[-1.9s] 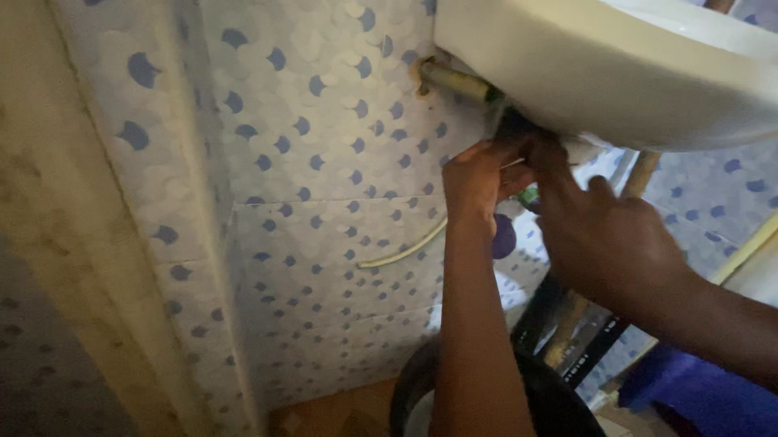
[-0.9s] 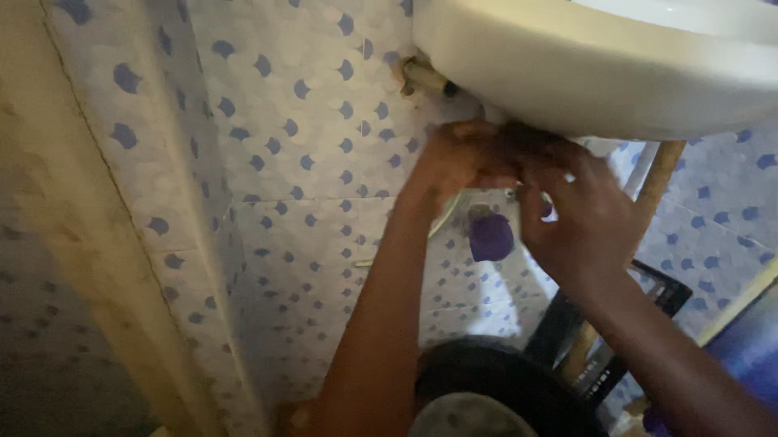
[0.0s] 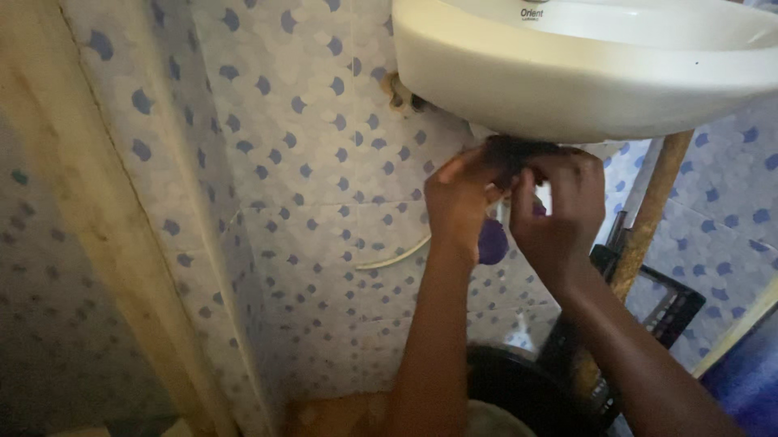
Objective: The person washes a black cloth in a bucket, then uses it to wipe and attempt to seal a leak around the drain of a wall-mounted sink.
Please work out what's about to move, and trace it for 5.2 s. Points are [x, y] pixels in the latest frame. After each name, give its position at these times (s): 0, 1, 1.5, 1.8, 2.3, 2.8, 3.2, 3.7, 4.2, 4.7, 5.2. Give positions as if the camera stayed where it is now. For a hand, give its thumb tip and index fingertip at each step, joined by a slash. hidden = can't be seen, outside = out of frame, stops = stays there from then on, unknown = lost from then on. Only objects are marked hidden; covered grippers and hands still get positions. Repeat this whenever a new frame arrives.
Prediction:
black cloth: [513, 155] [571, 160] [573, 158] [581, 151] [545, 164] [519, 155] [530, 171] [521, 179] [525, 177] [509, 185] [531, 180]
left hand: [491, 160]/[495, 145] [561, 164]/[523, 153] [545, 187]/[530, 187] [528, 160]/[527, 155] [510, 167]/[515, 163] [479, 157]/[497, 159] [472, 157]/[509, 162] [505, 162]/[514, 168] [507, 169]/[507, 158] [493, 168]/[512, 169] [501, 171]/[501, 158]
right hand: [531, 172]/[535, 164] [553, 161]/[551, 155] [557, 180]/[565, 165] [573, 152]/[582, 139] [543, 181]/[548, 171] [506, 180]/[511, 166] [531, 183]/[521, 180] [550, 188]/[536, 180] [534, 167]/[538, 157] [522, 175]/[529, 173] [543, 171]/[532, 150]

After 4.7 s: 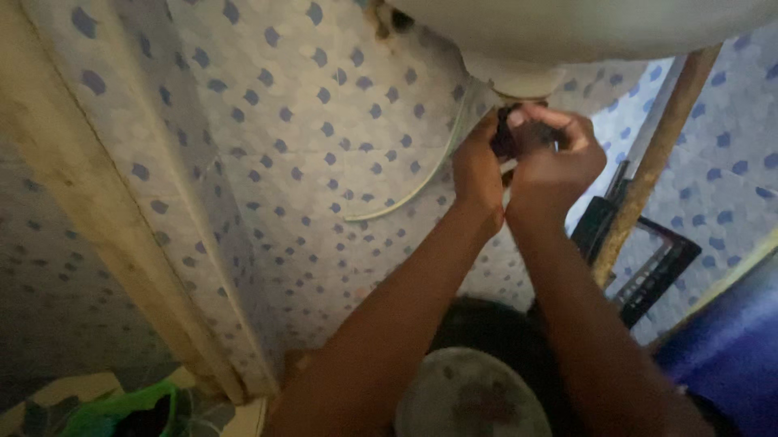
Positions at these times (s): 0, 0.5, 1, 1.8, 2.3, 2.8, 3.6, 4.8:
black cloth: [507, 131] [533, 128] [535, 123] [546, 110] [554, 106] [551, 106] [548, 116] [529, 131]
left hand: [490, 113]/[512, 116] [499, 117]/[500, 103] [524, 112]/[524, 97] [501, 99]/[509, 94] [514, 92]/[531, 106] [494, 94]/[490, 90] [486, 100]/[500, 88] [502, 116]/[511, 104]
right hand: [522, 118]/[530, 115] [547, 117]/[536, 92] [558, 105]/[551, 86] [568, 89]/[576, 84] [544, 99]/[578, 89] [566, 85]/[542, 67] [569, 88]/[563, 86] [551, 113]/[538, 104]

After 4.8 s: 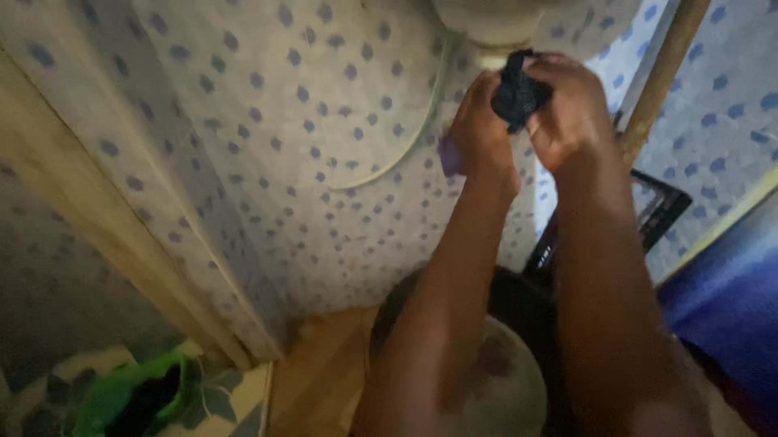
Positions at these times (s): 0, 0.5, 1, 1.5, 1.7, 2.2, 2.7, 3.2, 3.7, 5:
black cloth: [517, 91] [515, 211] [495, 286] [464, 313] [450, 306] [450, 306] hidden hidden hidden hidden
purple scrubbing cloth: [494, 356] [494, 356] [494, 356] [494, 356] hidden hidden hidden hidden [502, 90] [538, 162]
left hand: [488, 75]/[498, 63] [500, 204]/[498, 188] [479, 283]/[472, 275] [442, 303]/[444, 310] [440, 308]/[443, 315] [432, 314]/[435, 323] [451, 279]/[455, 296] [484, 300]/[473, 289] [473, 87]/[476, 80] [529, 169]/[524, 175]
right hand: [539, 70]/[525, 61] [527, 194]/[527, 192] [492, 267]/[488, 270] [485, 334]/[484, 321] [474, 357]/[474, 345] [457, 354]/[457, 344] [466, 297]/[466, 288] [475, 272]/[480, 280] [513, 94]/[532, 76] [546, 145]/[563, 152]

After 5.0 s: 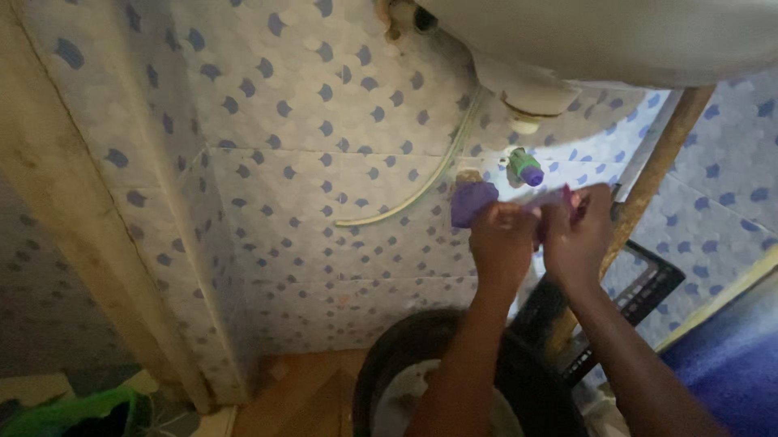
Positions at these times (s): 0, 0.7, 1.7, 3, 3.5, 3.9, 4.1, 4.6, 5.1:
purple scrubbing cloth: [551, 212] [539, 212] [500, 275] [564, 131] [546, 139] [540, 135] [543, 133] [570, 117] [561, 115]
left hand: [533, 215]/[526, 219] [507, 190]/[499, 185] [481, 243]/[476, 241] [502, 112]/[491, 102] [526, 115]/[506, 90] [502, 106]/[499, 93] [506, 106]/[499, 93] [499, 120]/[500, 103] [517, 115]/[505, 103]
right hand: [555, 195]/[571, 203] [523, 196]/[518, 184] [489, 253]/[490, 249] [528, 128]/[554, 120] [554, 110]/[547, 102] [552, 110]/[545, 105] [535, 119]/[529, 119] [566, 123]/[567, 120] [549, 105]/[553, 113]

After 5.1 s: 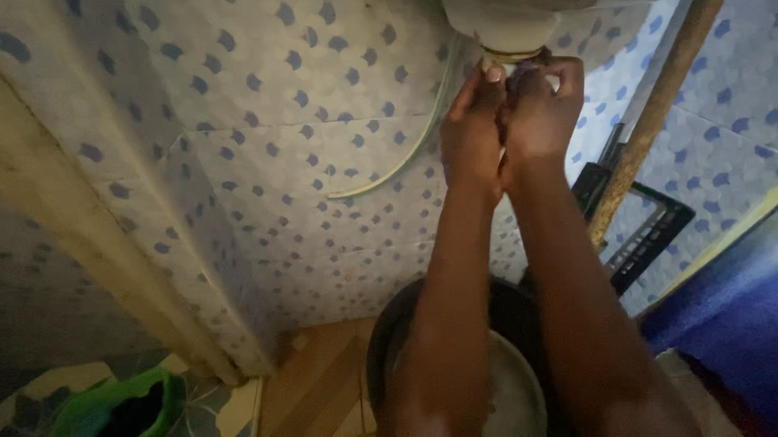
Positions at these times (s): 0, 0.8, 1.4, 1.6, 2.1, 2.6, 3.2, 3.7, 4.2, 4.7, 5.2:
purple scrubbing cloth: [525, 78] [524, 89] [543, 103] [549, 53] [545, 49] [551, 51] [542, 60] [555, 44] [530, 73] [545, 58] [532, 79]
left hand: [494, 81]/[485, 69] [494, 86]/[484, 79] [499, 86]/[496, 77] [498, 64]/[499, 53] [501, 71]/[502, 58] [498, 84]/[504, 68] [503, 67]/[507, 59] [502, 68]/[511, 63] [495, 100]/[490, 78] [489, 87]/[491, 78] [507, 67]/[524, 59]
right hand: [526, 67]/[531, 75] [528, 69]/[528, 64] [562, 88]/[554, 93] [572, 35]/[567, 46] [540, 45]/[551, 37] [549, 54]/[562, 48] [558, 59]/[560, 58] [580, 39]/[580, 37] [555, 75]/[572, 45] [550, 54]/[549, 39] [553, 69]/[560, 69]

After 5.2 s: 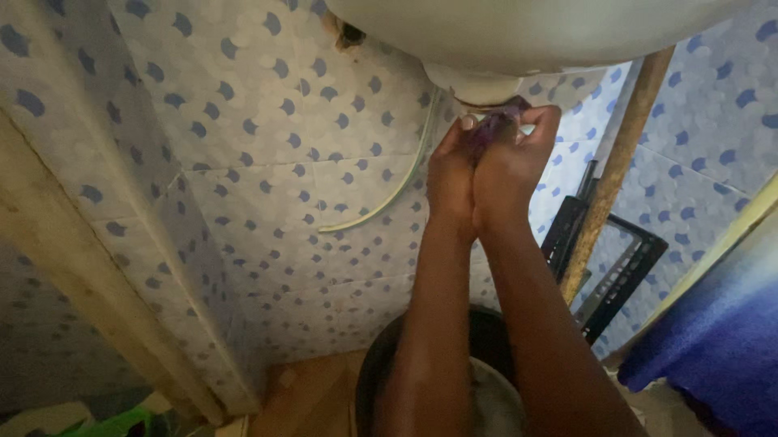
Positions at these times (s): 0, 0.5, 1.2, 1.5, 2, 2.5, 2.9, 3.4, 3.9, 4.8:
purple scrubbing cloth: [496, 125] [514, 94] [506, 94] [482, 108] [511, 96] [515, 94] [503, 114] [482, 134] [489, 109] [458, 113]
left hand: [474, 116]/[490, 108] [466, 125]/[480, 125] [461, 122]/[476, 119] [468, 122]/[474, 119] [463, 119]/[476, 117] [465, 121]/[473, 120] [463, 121]/[481, 120] [466, 129]/[482, 124] [468, 127]/[461, 122] [452, 133]/[434, 106]
right hand: [513, 117]/[519, 117] [532, 84]/[547, 65] [514, 104]/[549, 73] [506, 119]/[552, 102] [534, 111]/[554, 87] [520, 100]/[522, 84] [493, 122]/[499, 112] [490, 129]/[496, 137] [482, 120]/[479, 108] [480, 129]/[473, 116]

